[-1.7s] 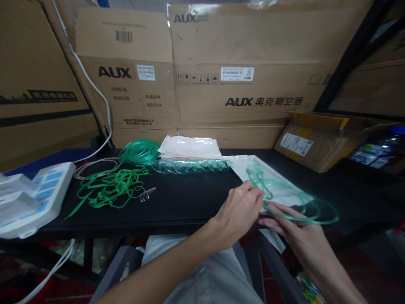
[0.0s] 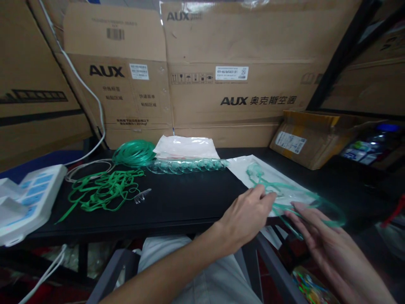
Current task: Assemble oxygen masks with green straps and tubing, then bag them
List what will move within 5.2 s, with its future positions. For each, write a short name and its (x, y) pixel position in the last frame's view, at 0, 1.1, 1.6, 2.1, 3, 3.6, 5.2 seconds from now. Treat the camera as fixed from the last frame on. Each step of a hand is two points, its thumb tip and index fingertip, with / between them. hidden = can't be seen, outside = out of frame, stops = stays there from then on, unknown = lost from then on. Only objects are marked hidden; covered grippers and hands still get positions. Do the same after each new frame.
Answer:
white and clear packaging pouch: (271, 184) (285, 190) (282, 185) (268, 172) (257, 166) (252, 168) (266, 159)
assembled oxygen mask with green tubing: (286, 198) (289, 195) (286, 190) (272, 175) (260, 168) (255, 170) (268, 160)
left hand: (269, 202)/(275, 200) (283, 200)/(285, 198) (267, 184)/(272, 186) (270, 195)/(265, 188) (266, 192)/(267, 173) (254, 188)/(260, 180) (231, 205)/(235, 212)
right hand: (297, 205)/(298, 206) (271, 199)/(271, 185) (301, 218)/(300, 222) (296, 208)/(289, 195) (272, 192)/(262, 191) (282, 192)/(273, 186) (262, 158)/(263, 150)

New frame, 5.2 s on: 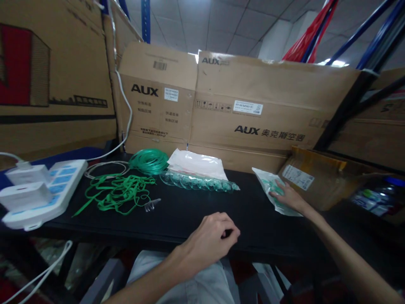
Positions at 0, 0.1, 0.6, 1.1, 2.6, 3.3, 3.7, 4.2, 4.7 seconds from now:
white and clear packaging pouch: (274, 190) (279, 193) (279, 197) stops
clear green oxygen mask: hidden hidden (226, 187) (225, 187) (196, 207) (198, 204) (198, 206) (200, 206) (202, 204)
left hand: (238, 231)/(241, 239) (237, 234)/(241, 239) (242, 242)/(241, 242) (213, 198)/(223, 182) (158, 196)/(162, 199) (170, 217)/(176, 213) (184, 203)/(186, 206) (191, 209)/(192, 203) (195, 210)/(197, 200)
right hand: (270, 187)/(271, 179) (267, 183)/(269, 175) (225, 189)/(225, 185) (227, 188)/(226, 183) (188, 208)/(185, 204) (196, 210)/(194, 201) (195, 211)/(192, 204) (195, 210)/(191, 206) (197, 209)/(190, 202)

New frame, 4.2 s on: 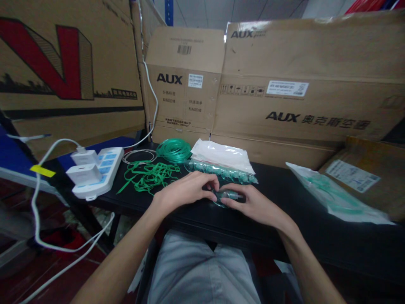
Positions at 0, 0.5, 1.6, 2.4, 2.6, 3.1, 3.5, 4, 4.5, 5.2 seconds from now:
clear green oxygen mask: (227, 197) (231, 194) (238, 195) (243, 183) (242, 180) (241, 184) (238, 187) (239, 184) (238, 183) (244, 186)
small metal nose clip: hidden hidden hidden (229, 175) (231, 167) (238, 175) (235, 178) (237, 176) (237, 178) (243, 182)
left hand: (217, 198)/(218, 193) (223, 200)/(223, 190) (225, 197)/(232, 186) (231, 177)/(226, 181) (234, 170)/(232, 178) (236, 176)/(235, 181) (233, 179)/(235, 175) (235, 180)/(232, 175) (236, 183)/(231, 179) (241, 188)/(236, 182)
right hand: (222, 200)/(217, 196) (225, 199)/(217, 192) (233, 195)/(226, 192) (236, 189)/(232, 179) (235, 187)/(234, 172) (242, 177)/(246, 177) (238, 181)/(238, 179) (240, 179)/(238, 179) (239, 181)/(238, 179) (246, 188)/(245, 184)

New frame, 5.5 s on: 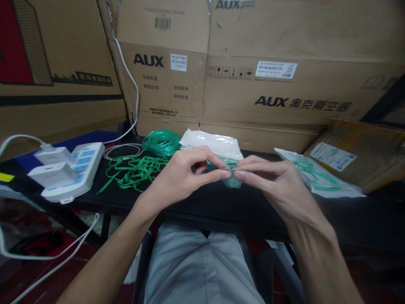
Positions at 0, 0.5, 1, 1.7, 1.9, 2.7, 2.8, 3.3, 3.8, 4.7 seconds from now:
clear green oxygen mask: (232, 176) (238, 183) (230, 165) (234, 171) (229, 173) (223, 169) (223, 171) (220, 175) (225, 166) (221, 173)
small metal nose clip: (232, 171) (235, 176) (223, 155) (231, 164) (229, 169) (220, 161) (220, 160) (221, 163) (218, 157) hidden
left hand: (229, 176)/(224, 172) (231, 182)/(226, 183) (230, 159)/(220, 172) (227, 162)/(230, 159) (225, 164)/(226, 163) (217, 161)/(212, 164) (220, 165)/(215, 166) (217, 161)/(217, 160) (213, 158)/(209, 161) (216, 166)/(217, 163)
right hand: (236, 178)/(234, 174) (236, 176)/(232, 176) (221, 169)/(222, 152) (225, 182)/(240, 158) (225, 187)/(233, 162) (229, 173)/(222, 156) (232, 172)/(224, 158) (232, 179)/(221, 169) (228, 174)/(226, 152) (228, 170)/(222, 177)

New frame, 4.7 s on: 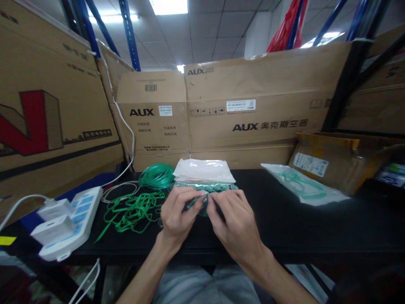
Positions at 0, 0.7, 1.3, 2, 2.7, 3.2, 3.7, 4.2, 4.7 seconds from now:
clear green oxygen mask: (205, 203) (210, 193) (203, 196) (208, 208) (210, 210) (228, 203) (226, 209) (229, 216) (223, 206)
small metal nose clip: hidden hidden (201, 200) (204, 208) (204, 211) (215, 214) (225, 217) (233, 220) hidden
green elastic strap: hidden hidden hidden (145, 216) (153, 177) (196, 211) (203, 221) stops
left hand: (201, 197)/(201, 195) (207, 192)/(208, 177) (202, 198)/(207, 189) (159, 204)/(163, 202) (150, 158)/(153, 157) (189, 200)/(193, 201) (201, 216)/(206, 211) (208, 218)/(211, 220) (213, 202)/(214, 204)
right hand: (210, 200)/(206, 207) (215, 189)/(216, 197) (207, 198)/(201, 184) (204, 215)/(201, 196) (206, 220)/(200, 199) (224, 212)/(218, 194) (219, 222)/(215, 201) (236, 230)/(216, 210) (221, 209)/(214, 202)

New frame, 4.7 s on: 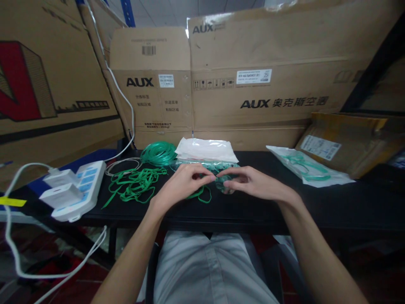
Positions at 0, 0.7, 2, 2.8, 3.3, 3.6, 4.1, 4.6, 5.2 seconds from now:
clear green oxygen mask: (225, 182) (219, 181) (220, 173) (221, 175) (216, 177) (218, 176) (215, 169) (222, 171) (224, 171)
green elastic strap: (201, 194) (200, 194) (201, 190) (213, 178) (213, 175) (211, 178) (208, 184) (220, 186) (215, 178)
left hand: (215, 178)/(216, 180) (211, 175)/(211, 181) (215, 172)/(214, 167) (224, 174)/(221, 167) (219, 175)/(218, 166) (218, 172)/(217, 167) (207, 161)/(204, 155) (216, 190)/(222, 190) (215, 181)/(215, 179)
right hand: (223, 184)/(216, 179) (219, 176)/(213, 182) (218, 168)/(218, 172) (229, 161)/(227, 165) (238, 154)/(237, 158) (231, 160)/(228, 156) (210, 178)/(208, 162) (215, 167)/(214, 165) (224, 157)/(219, 164)

